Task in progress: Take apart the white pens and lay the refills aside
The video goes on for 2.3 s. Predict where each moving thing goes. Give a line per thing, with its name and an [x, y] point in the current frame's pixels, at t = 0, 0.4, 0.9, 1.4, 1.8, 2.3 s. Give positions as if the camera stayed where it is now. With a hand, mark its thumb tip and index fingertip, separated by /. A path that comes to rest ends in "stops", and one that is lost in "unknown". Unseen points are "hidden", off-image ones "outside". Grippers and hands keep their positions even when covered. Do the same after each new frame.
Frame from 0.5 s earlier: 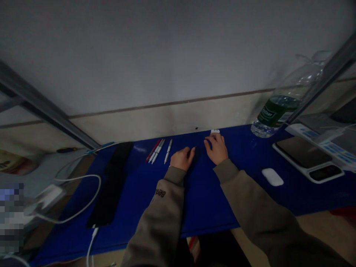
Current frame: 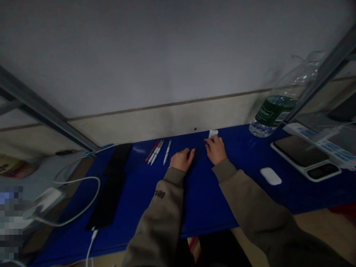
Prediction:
left hand: [195, 151]/[190, 156] [195, 152]/[193, 152] [197, 154]/[196, 153] [196, 153]/[195, 152] [196, 153]/[196, 152] [195, 153]/[196, 148]
right hand: [207, 145]/[205, 140] [203, 144]/[202, 144] [198, 145]/[197, 145] [198, 145]/[197, 146] [199, 143]/[196, 146] [200, 142]/[200, 144]

